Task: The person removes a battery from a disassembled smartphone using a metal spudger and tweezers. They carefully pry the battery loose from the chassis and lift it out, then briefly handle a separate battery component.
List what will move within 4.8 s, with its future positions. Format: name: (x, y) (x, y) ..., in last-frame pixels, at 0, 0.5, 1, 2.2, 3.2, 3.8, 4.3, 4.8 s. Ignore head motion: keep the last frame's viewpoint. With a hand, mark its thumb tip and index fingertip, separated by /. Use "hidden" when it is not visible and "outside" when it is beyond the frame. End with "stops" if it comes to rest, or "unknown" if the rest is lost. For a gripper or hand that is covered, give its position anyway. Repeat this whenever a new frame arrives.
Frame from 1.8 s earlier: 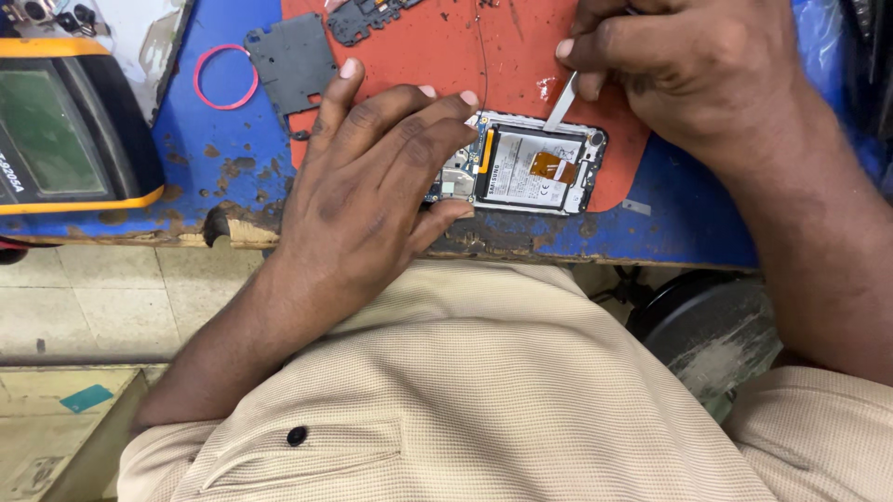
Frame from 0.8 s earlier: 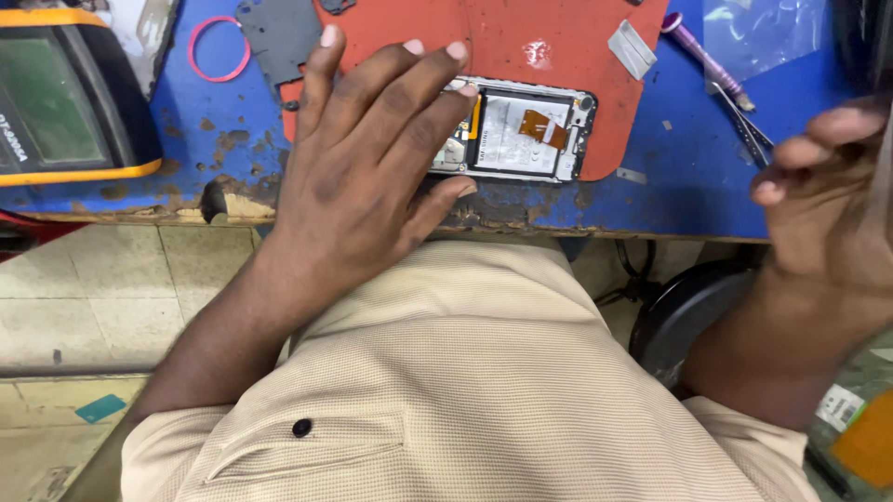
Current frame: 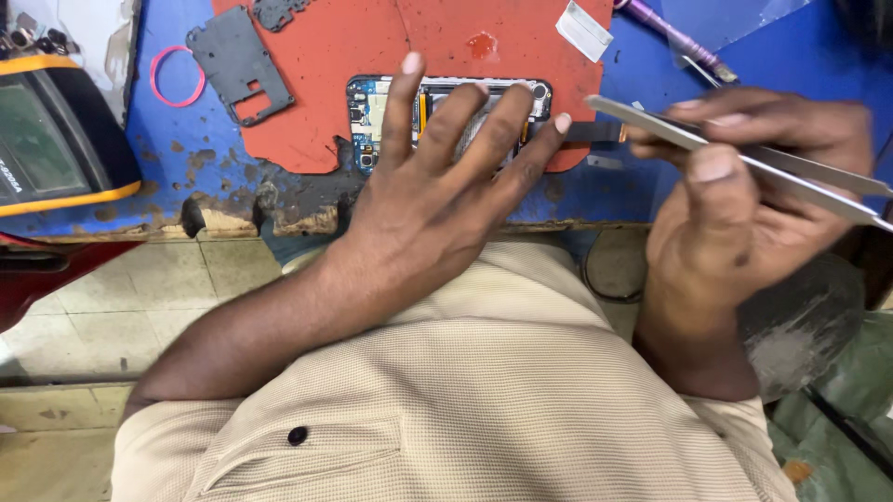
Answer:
disassembled smartphone with battery: (449, 125) (451, 125) (447, 123) (438, 119) (431, 121) (426, 117) (427, 119) (419, 123)
large flat-handled metal tweezers: (746, 158) (669, 150) (626, 224) hidden (666, 101) stops
thin rectangular metal blade: (583, 31) (583, 31) (583, 31) (576, 17) outside (543, 95) (479, 168) (478, 168)
left hand: (504, 179)/(541, 124) (470, 195)/(500, 142) (422, 188)/(422, 76) (425, 184)/(410, 49) (422, 185)/(396, 53) (412, 182)/(384, 49) stops
right hand: (703, 136)/(744, 123) (598, 129)/(639, 119) (543, 198)/(583, 194) (618, 52)/(614, 31) outside (499, 167)/(477, 145) (490, 179)/(476, 167) (488, 178)/(477, 165)

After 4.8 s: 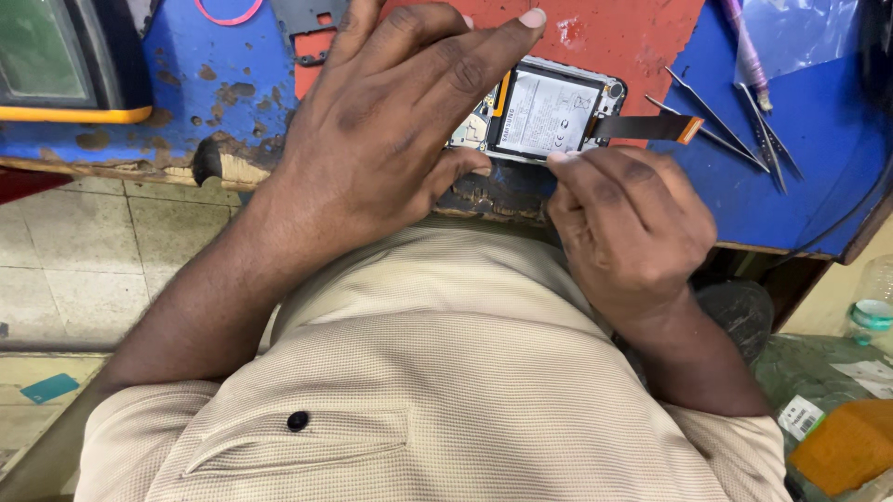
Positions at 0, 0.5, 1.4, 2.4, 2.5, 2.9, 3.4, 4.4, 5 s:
thin rectangular metal blade: (550, 163) (541, 173) (541, 176) (554, 169) (555, 169) (554, 172) (552, 175) (555, 179) (567, 185)
left hand: (483, 170)/(519, 25) (483, 180)/(528, 28) (484, 178)/(524, 20) (489, 167)/(521, 17) (487, 168)/(522, 16) (484, 168)/(520, 16) (478, 167)/(513, 20) (485, 173)/(523, 90) (512, 167)/(511, 167)
right hand: (561, 175)/(564, 161) (549, 181)/(554, 176) (540, 183)/(541, 179) (531, 197)/(543, 175) (530, 197)/(542, 176) (527, 198)/(539, 178) (524, 199)/(536, 177) (549, 188)/(547, 176) (716, 172)/(727, 147)

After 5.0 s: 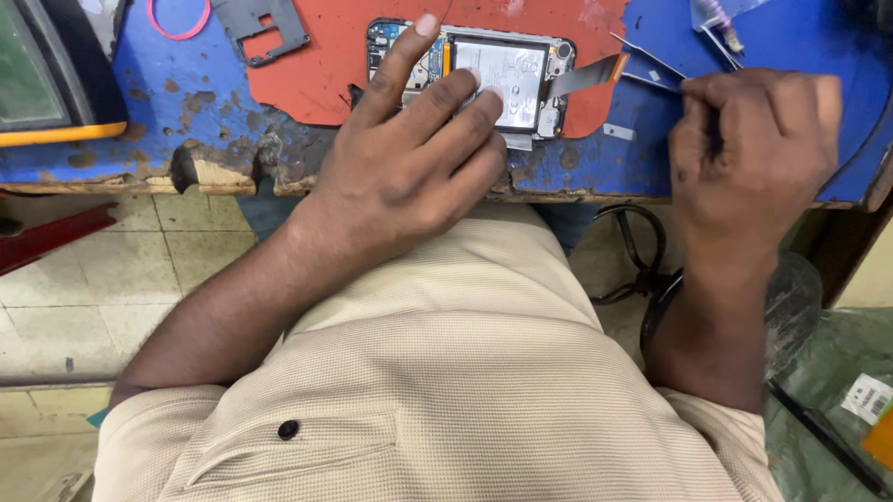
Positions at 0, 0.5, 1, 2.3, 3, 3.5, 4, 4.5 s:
large flat-handled metal tweezers: (678, 82) (701, 91) (602, 214) (631, 196) (648, 184) (648, 191) (640, 195) (560, 217)
right hand: (694, 124)/(697, 93) (705, 115)/(727, 105) (574, 204)/(595, 208) (590, 197)/(605, 183) (603, 187)/(617, 174) (600, 190)/(612, 178) (595, 193)/(610, 180) (554, 221)/(552, 216)

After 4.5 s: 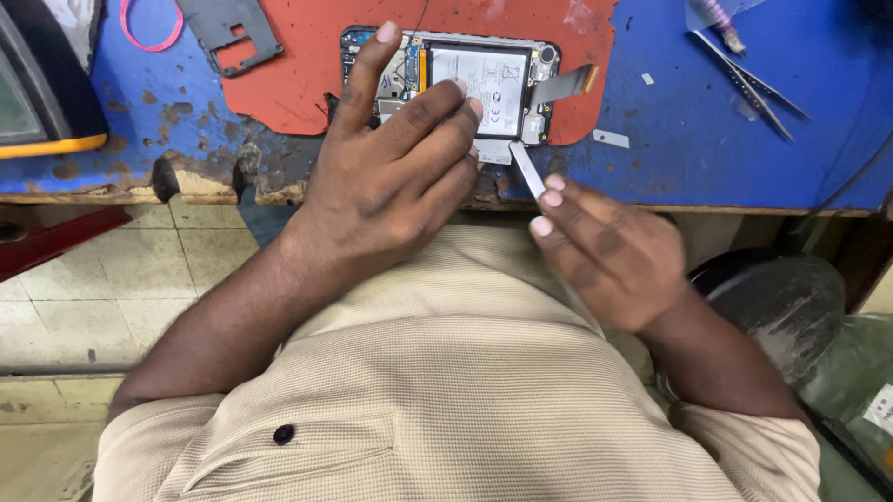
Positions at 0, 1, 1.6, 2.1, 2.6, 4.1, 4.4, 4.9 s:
disassembled smartphone with battery: (448, 85) (431, 80) (425, 84) (425, 84) (432, 84) stops
large flat-handled metal tweezers: (550, 218) (538, 221) (558, 224) (557, 215) (516, 203) (515, 201) (518, 208) (480, 205)
thin rectangular metal blade: (491, 152) (479, 149) (515, 58) outside stops
left hand: (456, 150)/(447, 156) (451, 149)/(437, 149) (410, 33)/(420, 28) (431, 140)/(425, 19) (420, 147)/(430, 16) (425, 149)/(445, 8) (421, 145)/(443, 7) (422, 150)/(434, 4)
right hand: (545, 222)/(541, 217) (522, 210)/(521, 202) (532, 206)/(534, 195) (528, 199)/(543, 199) (500, 190)/(504, 198) (485, 219)/(491, 173) (493, 205)/(492, 181) (465, 214)/(443, 197)

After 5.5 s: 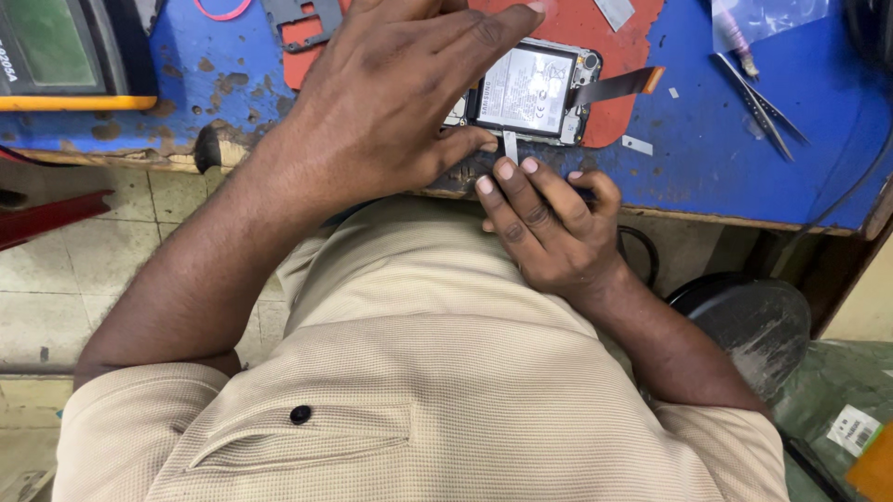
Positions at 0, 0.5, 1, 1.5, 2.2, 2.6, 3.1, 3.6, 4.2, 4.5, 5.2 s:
large flat-handled metal tweezers: (518, 198) (520, 201) (506, 198) (501, 192) (500, 212) (501, 216) (527, 214) (528, 207) (543, 214) (544, 203) (551, 201)
left hand: (473, 143)/(520, 11) (477, 143)/(523, 11) (473, 147)/(516, 12) (457, 139)/(519, 6) (466, 132)/(513, 11) (466, 138)/(505, 28) (468, 138)/(515, 23) (455, 142)/(516, 20) (459, 138)/(521, 23) (476, 140)/(531, 24) (478, 135)/(530, 15)
right hand: (483, 218)/(485, 185) (494, 215)/(490, 184) (494, 205)/(476, 177) (468, 209)/(469, 171) (488, 189)/(472, 156) (484, 183)/(469, 154) (507, 190)/(498, 172) (495, 218)/(509, 170) (518, 195)/(527, 166) (531, 186)/(518, 167) (543, 176)/(536, 153)

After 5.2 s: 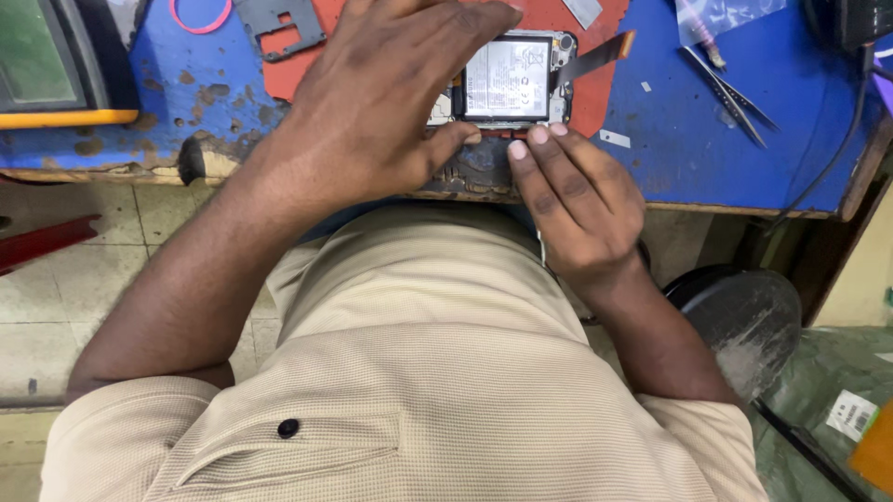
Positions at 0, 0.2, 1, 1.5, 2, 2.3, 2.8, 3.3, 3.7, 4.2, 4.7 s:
large flat-handled metal tweezers: (539, 194) (544, 209) (539, 206) (560, 209) (565, 186) (554, 183) (542, 182) (526, 183) (531, 184) (554, 179) (558, 174)
left hand: (464, 132)/(505, 12) (472, 133)/(500, 14) (472, 138)/(503, 19) (474, 140)/(508, 14) (472, 140)/outside (475, 138)/outside (481, 138)/outside (486, 132)/outside (483, 136)/outside stops
right hand: (530, 170)/(521, 147) (523, 199)/(523, 191) (514, 183)/(526, 193) (552, 226)/(562, 227) (562, 200)/(567, 165) (543, 188)/(556, 164) (529, 185)/(547, 158) (514, 185)/(529, 155) (511, 178)/(533, 139) (537, 195)/(558, 157) (554, 198)/(568, 141)

